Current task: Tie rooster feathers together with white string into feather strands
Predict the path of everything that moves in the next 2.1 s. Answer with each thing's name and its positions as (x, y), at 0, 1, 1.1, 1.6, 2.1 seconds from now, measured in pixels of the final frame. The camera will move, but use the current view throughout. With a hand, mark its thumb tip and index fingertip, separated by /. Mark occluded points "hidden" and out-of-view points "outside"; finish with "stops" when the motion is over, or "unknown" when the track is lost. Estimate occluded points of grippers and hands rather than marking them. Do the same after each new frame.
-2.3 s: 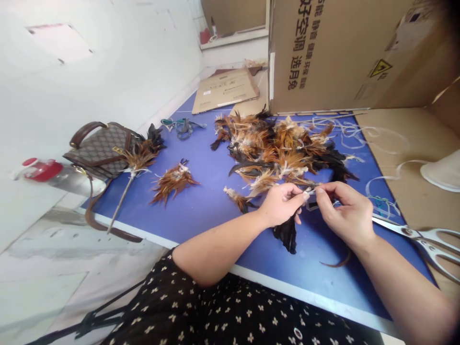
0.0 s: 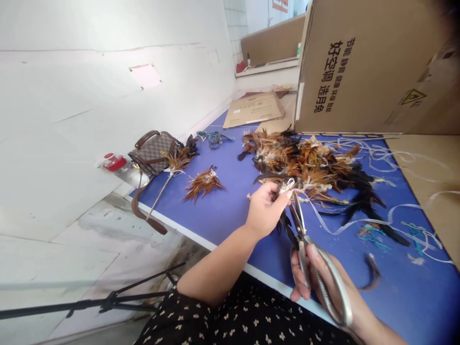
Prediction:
small tied black feather bundle: (284, 217) (274, 222) (274, 222) (275, 222) (277, 227)
left hand: (296, 191)/(285, 197) (291, 197)/(282, 202) (291, 198)/(282, 202) (294, 198)/(278, 200) (296, 204)/(280, 206)
right hand: (306, 245)/(294, 264) (309, 255)/(310, 274) (309, 255)/(311, 275) (307, 253)/(313, 275) (306, 252)/(311, 273)

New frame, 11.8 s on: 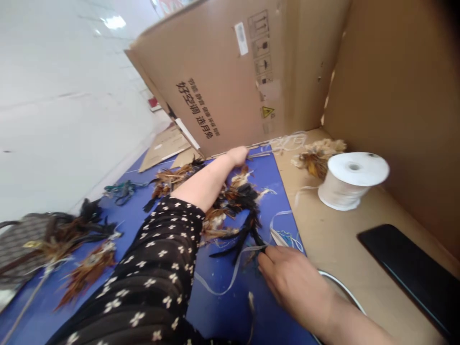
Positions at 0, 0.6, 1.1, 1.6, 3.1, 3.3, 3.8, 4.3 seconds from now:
thin wooden stick: (254, 147) (254, 113) hidden outside (415, 215) stops
thin wooden stick: (257, 155) (257, 155) (257, 155) (257, 155) (240, 151) (244, 129) (301, 165) outside
left hand: (251, 164)/(250, 160) (240, 125)/(248, 126) outside (458, 227)/(451, 239) (237, 148)/(239, 148) (233, 136)/(240, 135) unknown

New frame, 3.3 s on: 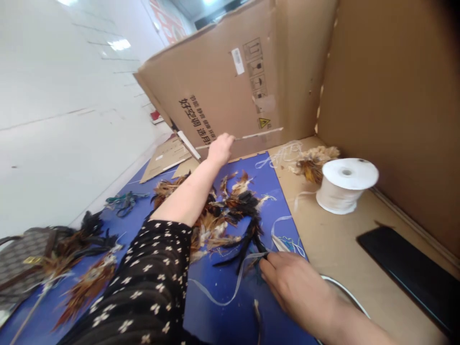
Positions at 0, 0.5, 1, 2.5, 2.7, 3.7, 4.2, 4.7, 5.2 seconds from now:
thin wooden stick: (241, 138) (296, 171) (447, 262) hidden hidden hidden hidden hidden hidden
long black feather bundle: hidden hidden hidden (218, 207) (223, 197) (165, 240) (180, 241) (188, 238) (179, 248)
right hand: (268, 275)/(268, 283) (267, 278)/(267, 278) (267, 278)/(267, 278) (229, 202)/(235, 202) (216, 191)/(221, 191) (171, 279)/(192, 281) (188, 283)/(206, 287) (193, 282)/(201, 290) (201, 277)/(211, 288)

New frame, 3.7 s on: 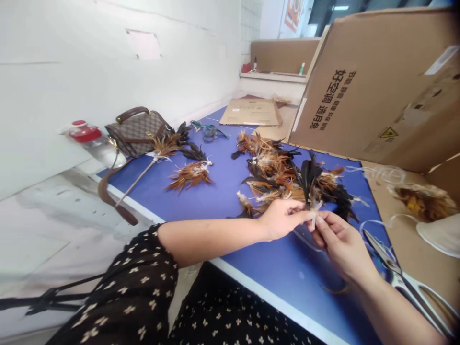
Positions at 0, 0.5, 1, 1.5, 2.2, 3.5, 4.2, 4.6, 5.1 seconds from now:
long black feather bundle: (311, 185) (303, 191) (302, 192) (299, 196) (284, 170) (297, 177) (320, 189) (314, 186) (343, 211)
loose bunch of black feathers: (343, 206) (343, 206) (343, 206) (343, 206) (343, 206) hidden (377, 216) (357, 211) (338, 217)
left hand: (319, 214)/(309, 222) (317, 215)/(305, 221) (306, 210)/(298, 220) (311, 215)/(304, 219) (293, 188)/(290, 196) (300, 201)/(291, 204) (314, 218)/(303, 224) (314, 216)/(308, 224) (327, 244)/(312, 243)
right hand: (315, 214)/(311, 225) (314, 224)/(310, 235) (303, 226)/(300, 234) (315, 226)/(314, 238) (309, 233)/(310, 241) unknown

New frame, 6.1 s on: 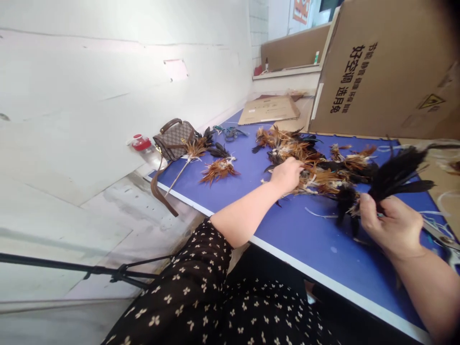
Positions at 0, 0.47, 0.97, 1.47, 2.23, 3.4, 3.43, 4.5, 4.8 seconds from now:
long black feather bundle: (392, 177) (387, 179) (388, 178) (360, 177) hidden (411, 176) (408, 176) (388, 179) (383, 180)
brown feather bundle: (305, 169) (296, 160) (306, 163) (330, 178) (323, 176) (311, 159) (317, 162) (265, 138) (268, 136)
left hand: (302, 168)/(305, 168) (287, 160)/(290, 162) (291, 155)/(291, 156) (309, 166)/(309, 167) (303, 160)/(302, 160) (306, 150)/(299, 163) (311, 154)/(302, 167) (268, 145)/(263, 143) (270, 138)/(266, 138)
right hand: (360, 197)/(384, 220) (362, 198)/(387, 219) (363, 197)/(388, 218) (345, 198)/(350, 210) unknown

